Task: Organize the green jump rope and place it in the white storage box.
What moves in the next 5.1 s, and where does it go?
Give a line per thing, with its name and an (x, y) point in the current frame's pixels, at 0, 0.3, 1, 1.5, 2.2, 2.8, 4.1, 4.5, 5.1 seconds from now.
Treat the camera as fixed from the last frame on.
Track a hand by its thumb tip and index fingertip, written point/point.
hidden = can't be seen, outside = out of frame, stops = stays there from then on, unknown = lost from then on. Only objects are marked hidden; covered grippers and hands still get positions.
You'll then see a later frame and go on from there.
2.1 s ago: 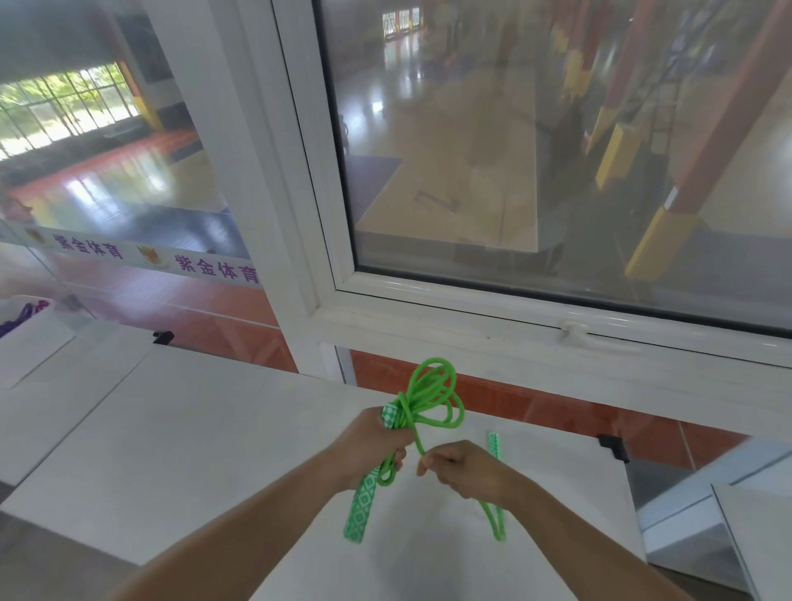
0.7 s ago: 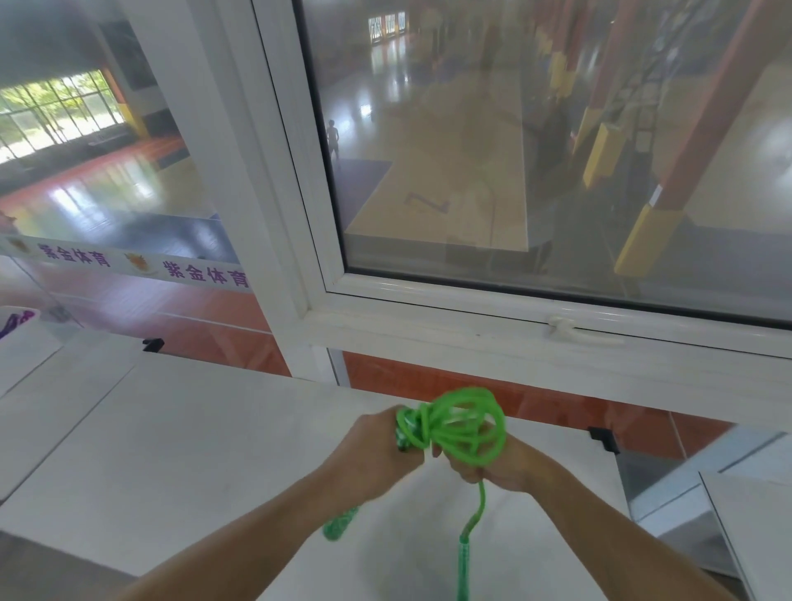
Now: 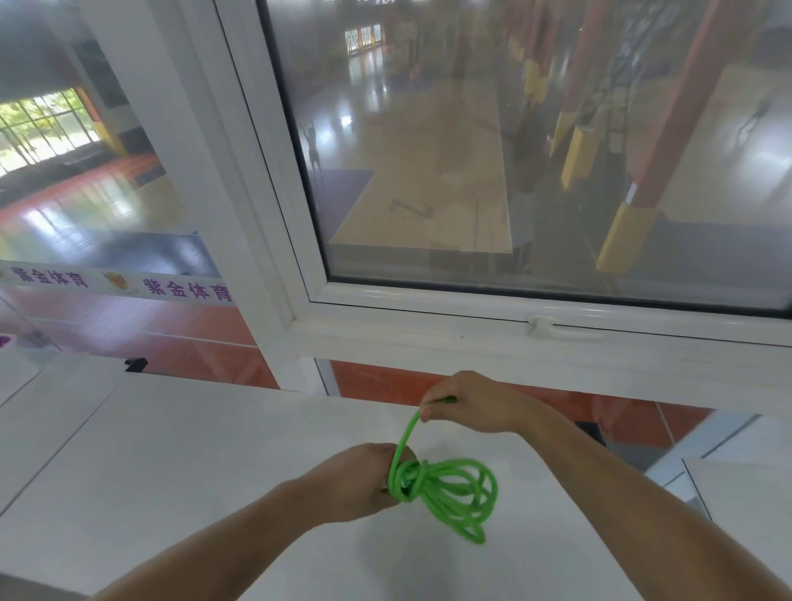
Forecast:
green jump rope: (415, 480) (386, 391) (420, 487) (374, 413) (377, 424) (402, 454) (406, 477) stops
left hand: (404, 480)/(403, 474) (388, 415)/(384, 417) (418, 505)/(415, 493) (394, 428)/(393, 434) (396, 441)/(395, 445) (407, 504)/(419, 496) (400, 535)/(397, 522) (402, 523)/(393, 521) (404, 524)/(409, 530)
right hand: (424, 412)/(422, 422) (427, 434)/(420, 453) (429, 442)/(434, 438) (437, 457)/(461, 474) (427, 449)/(445, 477) (424, 449)/(432, 472) (419, 473)/(412, 486) (426, 476)/(415, 489) (427, 488)/(431, 493)

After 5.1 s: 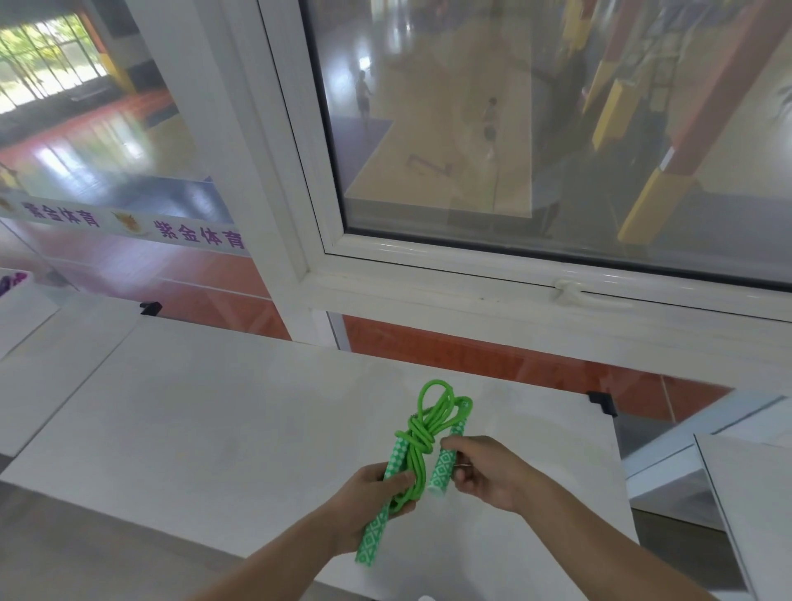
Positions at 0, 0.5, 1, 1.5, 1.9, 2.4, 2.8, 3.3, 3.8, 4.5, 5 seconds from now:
green jump rope: (420, 437) (415, 426) (420, 421) (421, 426) (424, 430) (414, 437) (408, 442) (419, 448) (427, 445) (422, 433) (412, 423)
left hand: (414, 479)/(419, 484) (421, 476)/(427, 469) (412, 457)/(405, 446) (415, 473)/(415, 472) (409, 466)/(419, 467) (428, 482)/(431, 475) (418, 496)/(410, 489) (420, 503)/(413, 495) (432, 498)/(426, 487) (429, 483)/(428, 466) (417, 461)/(420, 449)
right hand: (439, 446)/(442, 451) (411, 465)/(415, 456) (421, 455)/(442, 448) (422, 466)/(426, 457) (428, 468)/(431, 453) (423, 476)/(423, 470) (435, 457)/(443, 477) (429, 463)/(426, 468) (439, 449)/(436, 451) (427, 445)/(434, 434) (433, 474)/(426, 443)

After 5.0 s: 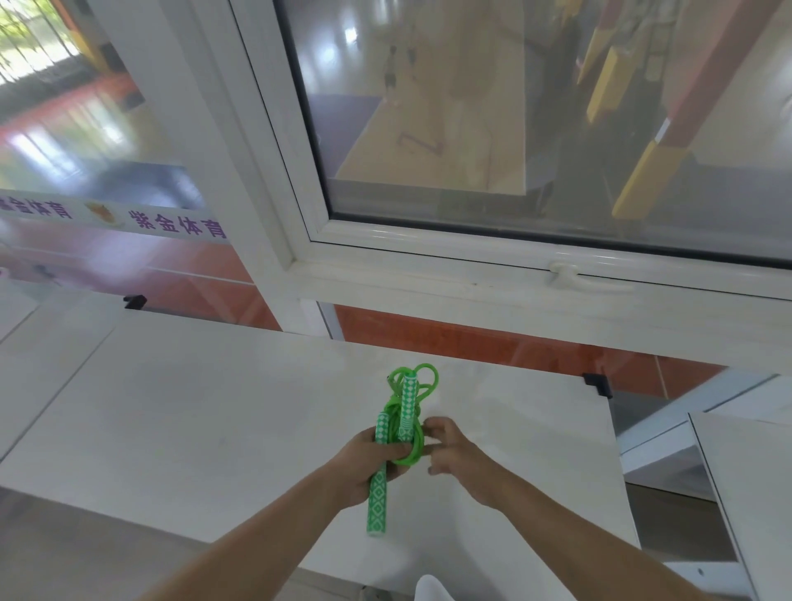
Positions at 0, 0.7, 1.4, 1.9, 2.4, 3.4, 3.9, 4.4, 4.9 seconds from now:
green jump rope: (405, 415) (387, 397) (377, 403) (382, 407) (320, 407) (150, 497) outside outside outside
left hand: (411, 455)/(414, 441) (383, 421)/(387, 414) (359, 438)/(355, 427) (380, 452)/(382, 443) (326, 446)/(323, 440) (164, 508)/(175, 503) outside outside outside
right hand: (427, 467)/(420, 435) (410, 460)/(410, 461) (406, 381)/(421, 389) (393, 398)/(390, 404) (368, 435)/(349, 427) (185, 523)/(176, 490) outside outside outside

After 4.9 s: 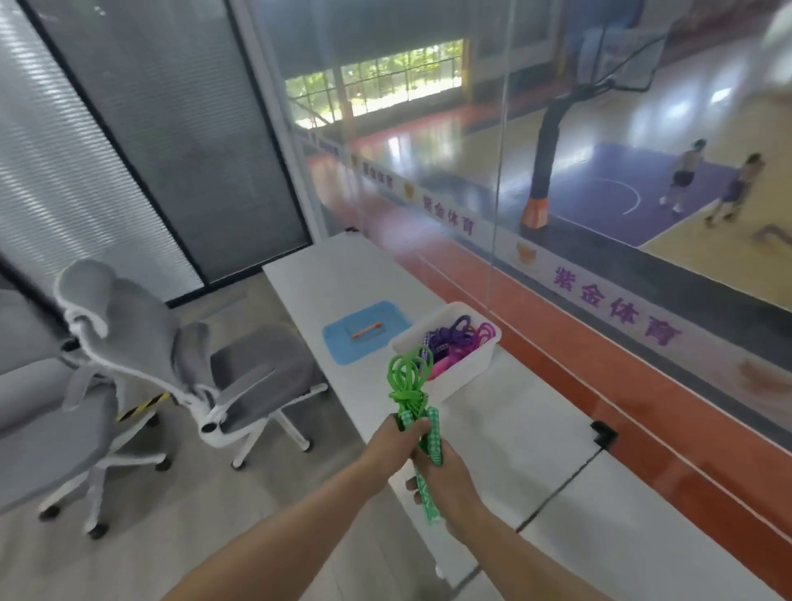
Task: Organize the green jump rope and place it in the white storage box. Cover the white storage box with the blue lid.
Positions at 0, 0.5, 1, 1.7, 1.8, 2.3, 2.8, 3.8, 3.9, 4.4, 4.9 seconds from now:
green jump rope: (415, 406) (441, 325) (446, 326) (445, 336) (446, 338) (442, 342) (430, 308) (418, 310) (418, 310) hidden hidden
blue lid with orange handle: (366, 331) (366, 331) (366, 331) (366, 331) (366, 331) (366, 331) (366, 331) (367, 311) (378, 300) (436, 330) (441, 340)
left hand: (426, 416)/(423, 428) (434, 324)/(428, 337) (443, 315)/(458, 306) (446, 327)/(463, 319) (447, 327)/(463, 319) (437, 347)/(462, 331) (398, 313)/(406, 313) (338, 306)/(341, 306) (348, 295)/(351, 297) (408, 315)/(410, 320) (420, 316)/(426, 305)
right hand: (417, 443)/(413, 437) (421, 323)/(422, 341) (427, 332)/(429, 341) (437, 352)/(443, 352) (437, 351)/(445, 349) (429, 354)/(430, 356) (411, 306)/(409, 318) (361, 301)/(362, 306) (368, 289)/(368, 292) (441, 319)/(432, 316) (457, 324)/(460, 331)

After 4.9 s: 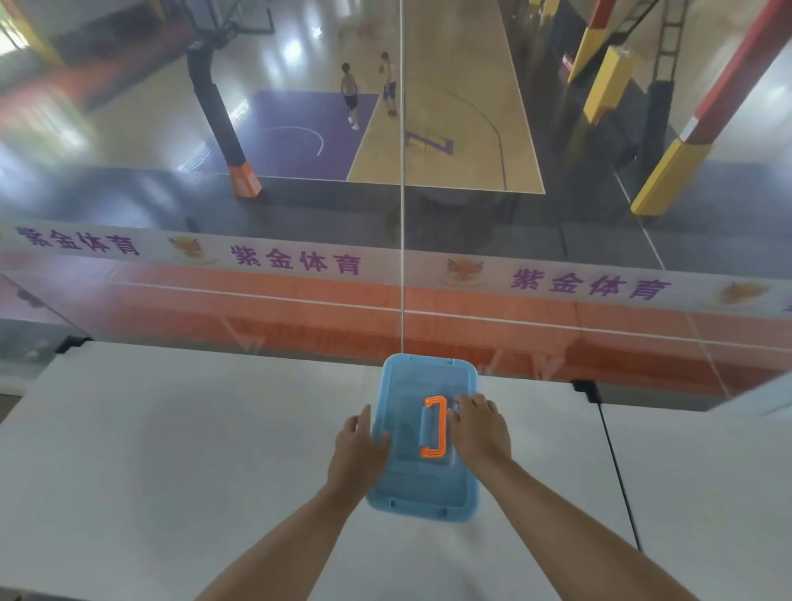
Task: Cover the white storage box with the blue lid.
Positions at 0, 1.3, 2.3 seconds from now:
left hand: (386, 432)/(369, 405) (404, 431)/(395, 401) (405, 431)/(399, 399)
right hand: (451, 409)/(453, 412) (460, 438)/(465, 408) (468, 475)/(459, 431)

